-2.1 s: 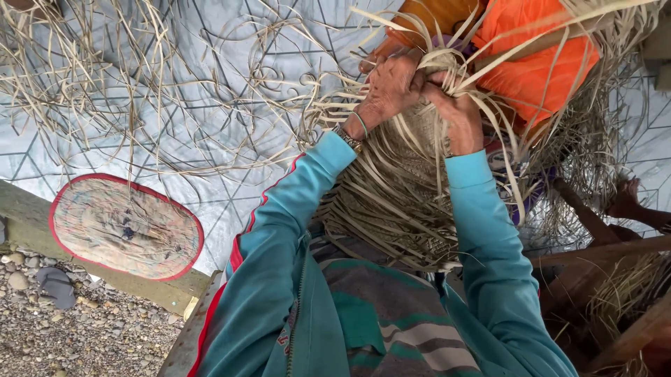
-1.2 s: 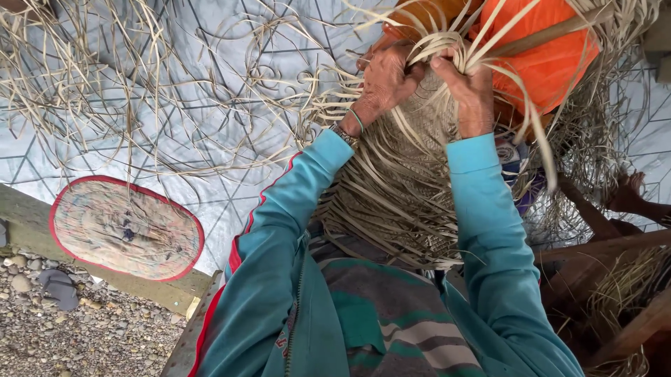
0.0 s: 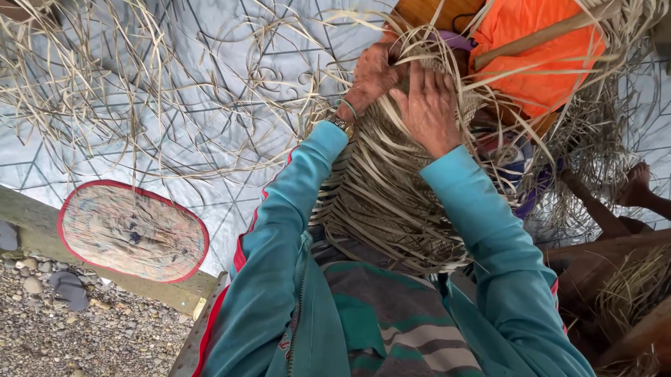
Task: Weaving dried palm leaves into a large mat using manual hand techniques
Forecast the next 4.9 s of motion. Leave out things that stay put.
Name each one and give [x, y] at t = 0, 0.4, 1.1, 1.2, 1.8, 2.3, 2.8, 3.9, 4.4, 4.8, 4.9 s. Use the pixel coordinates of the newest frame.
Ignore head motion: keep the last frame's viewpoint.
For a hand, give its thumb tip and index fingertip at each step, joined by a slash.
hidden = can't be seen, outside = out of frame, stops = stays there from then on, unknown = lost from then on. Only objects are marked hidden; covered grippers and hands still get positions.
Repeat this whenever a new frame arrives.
partly woven palm leaf mat: [398, 168] [400, 165] [407, 163] [402, 163] [392, 166] [392, 166] [394, 166] [397, 166] [403, 152] [374, 169] [374, 170]
single dried palm leaf strip: hidden hidden hidden hidden hidden hidden hidden [399, 99] [360, 254] [305, 238] [302, 228]
left hand: [405, 67]/[391, 70] [401, 68]/[398, 73] [406, 63]/[402, 68] [411, 65]/[407, 66] [417, 60]/[412, 65] [420, 63]/[415, 66] [419, 64]/[403, 63] [406, 61]/[404, 66] [425, 56]/[419, 55] [381, 83]/[379, 87] [376, 82]/[373, 88]
right hand: [393, 89]/[413, 64] [406, 121]/[422, 101] [486, 70]/[485, 70] [443, 76]/[442, 68] [426, 63]/[419, 50] [428, 62]/[420, 52] [426, 63]/[419, 54] [394, 110]/[394, 106] [352, 190]/[348, 155] [385, 127]/[403, 94] [384, 127]/[402, 95]

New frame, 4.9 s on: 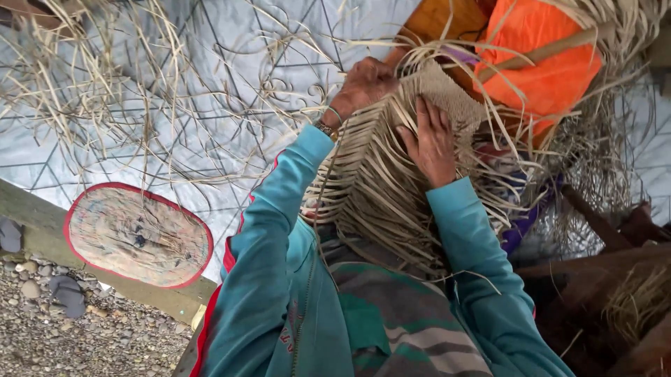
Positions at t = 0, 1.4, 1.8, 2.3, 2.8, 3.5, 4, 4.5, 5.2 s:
partly woven palm leaf mat: [388, 171] [406, 170] [412, 170] [411, 169] [407, 170] [404, 169] [406, 167] [401, 166] [408, 171]
left hand: [392, 88]/[389, 94] [409, 74]/[405, 75] [416, 68]/[411, 70] [408, 79]/[413, 76] [409, 68]/[414, 70] [418, 62]/[421, 68] [421, 69]/[418, 56] [418, 70]/[417, 68] [404, 71]/[401, 75]
right hand: [400, 130]/[417, 100] [427, 69]/[420, 62] [428, 68]/[425, 64] [433, 63]/[430, 64] [418, 85]/[436, 95] [425, 89]/[431, 99] [427, 86]/[438, 72] [425, 91]/[430, 69] [465, 100]/[467, 92]

